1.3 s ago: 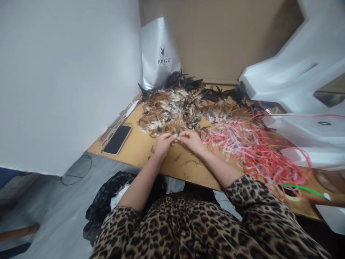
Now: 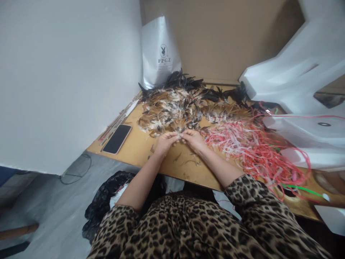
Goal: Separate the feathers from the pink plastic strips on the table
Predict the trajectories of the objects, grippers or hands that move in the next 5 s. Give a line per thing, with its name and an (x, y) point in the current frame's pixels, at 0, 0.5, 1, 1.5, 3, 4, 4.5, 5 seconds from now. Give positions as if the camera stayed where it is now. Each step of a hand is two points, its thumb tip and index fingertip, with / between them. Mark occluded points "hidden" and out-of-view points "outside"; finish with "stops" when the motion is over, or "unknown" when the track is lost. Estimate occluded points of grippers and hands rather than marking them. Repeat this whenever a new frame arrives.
small bunch of brown and white feathers: (180, 132) (195, 116) (213, 114) (213, 115) hidden hidden hidden hidden
bunch of brown feathers with white bases: hidden hidden hidden hidden hidden hidden (168, 101) (171, 120)
left hand: (180, 138)/(177, 136) (179, 136)/(177, 136) (181, 138)/(179, 138) (181, 138)/(179, 139) (179, 136)/(178, 141) (178, 135)/(177, 140) (178, 135)/(176, 140) (170, 131)/(170, 135)
right hand: (180, 135)/(182, 137) (197, 118)/(197, 120) (214, 117)/(214, 117) (215, 118)/(215, 120) (171, 124)/(171, 116) (174, 105)/(173, 92) (171, 106)/(170, 104) (175, 123)/(178, 121)

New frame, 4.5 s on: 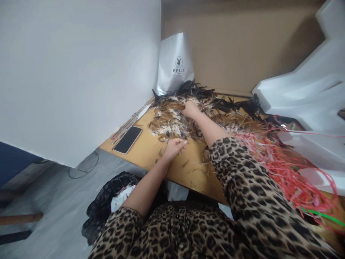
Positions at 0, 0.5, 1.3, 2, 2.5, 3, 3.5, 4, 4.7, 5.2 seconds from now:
bunch of brown feathers with white bases: (180, 108) (182, 126) (187, 136) (184, 135) (188, 134) (190, 134) stops
left hand: (188, 141)/(186, 146) (180, 136)/(180, 140) (181, 139)/(179, 135) (174, 137)/(175, 132) (179, 139)/(180, 135) (185, 140)/(186, 140) (191, 139)/(189, 138) (189, 140)/(189, 139) (191, 141)/(189, 140) (178, 148)/(184, 147)
right hand: (182, 112)/(182, 111) (185, 129)/(188, 128) (195, 137)/(193, 135) (191, 139)/(189, 138) (192, 135)/(194, 138) (192, 138)/(195, 137) stops

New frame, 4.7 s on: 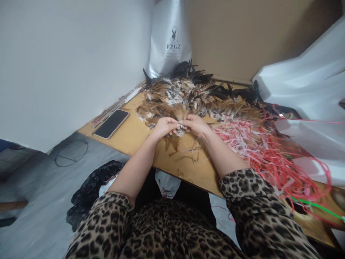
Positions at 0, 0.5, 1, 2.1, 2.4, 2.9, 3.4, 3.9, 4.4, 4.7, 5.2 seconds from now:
left hand: (181, 125)/(179, 125) (166, 134)/(173, 133) (168, 125)/(164, 126) (175, 115)/(173, 118) (174, 115)/(173, 116) (172, 111)/(172, 112) (175, 112)/(174, 111) (176, 112)/(176, 111) (179, 115)/(178, 113) (181, 120)/(180, 116) (181, 120)/(181, 122)
right hand: (178, 123)/(183, 123) (180, 123)/(184, 124) (179, 122)/(183, 124) (183, 120)/(186, 122) (184, 118)/(184, 115) (183, 109)/(182, 115) (172, 122)/(173, 123) (169, 122)/(172, 124) (182, 112)/(188, 116) (181, 112)/(187, 117) (180, 114)/(183, 116)

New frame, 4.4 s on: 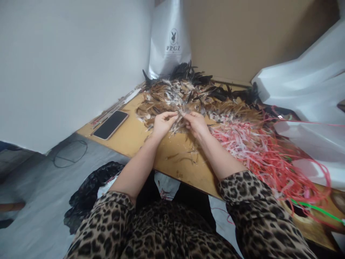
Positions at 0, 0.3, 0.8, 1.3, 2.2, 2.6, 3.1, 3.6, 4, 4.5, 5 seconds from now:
left hand: (179, 117)/(177, 114) (181, 121)/(180, 117) (180, 121)/(180, 123) (180, 120)/(180, 120) (179, 121)/(180, 122) (180, 124)/(180, 126) (182, 123)/(182, 123) (176, 118)/(175, 118) (175, 117)/(176, 116) (179, 121)/(180, 120) (178, 120)/(180, 120)
right hand: (181, 113)/(187, 118) (180, 113)/(186, 118) (180, 116)/(182, 118) (179, 116)/(182, 119) (179, 118)/(183, 121) (180, 120)/(180, 120) (183, 115)/(187, 118) (193, 107)/(197, 110) (183, 113)/(186, 115) (178, 118)/(180, 118) (180, 115)/(183, 117)

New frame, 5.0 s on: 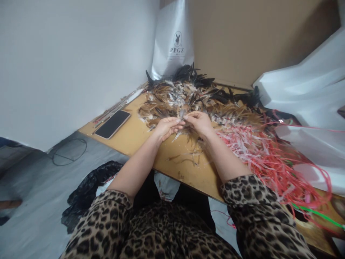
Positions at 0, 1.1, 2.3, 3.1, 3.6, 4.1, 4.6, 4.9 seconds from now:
right hand: (183, 117)/(185, 118) (183, 116)/(186, 119) (182, 118)/(185, 121) (182, 119)/(184, 122) (179, 124)/(180, 120) (184, 124)/(183, 123) (182, 130)/(182, 131) (194, 122)/(190, 122)

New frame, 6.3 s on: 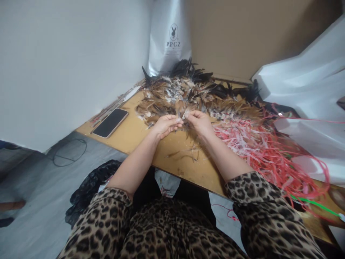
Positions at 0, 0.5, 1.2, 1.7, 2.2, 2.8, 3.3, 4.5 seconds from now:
bunch of brown feathers with white bases: (182, 114) (183, 114) (172, 107) (172, 108) (175, 111) (171, 108) (178, 112) (181, 116)
left hand: (181, 120)/(181, 120) (182, 122)/(183, 121) (173, 112)/(172, 112) (173, 113)/(173, 113) (175, 118)/(176, 117) (173, 115)/(172, 115) (179, 118)/(179, 118) (181, 124)/(182, 124)
right hand: (185, 114)/(187, 117) (183, 117)/(185, 118) (187, 117)/(186, 118) (183, 128)/(183, 126) (188, 120)/(186, 120) (191, 111)/(190, 111) (181, 115)/(183, 118) (181, 117)/(183, 117)

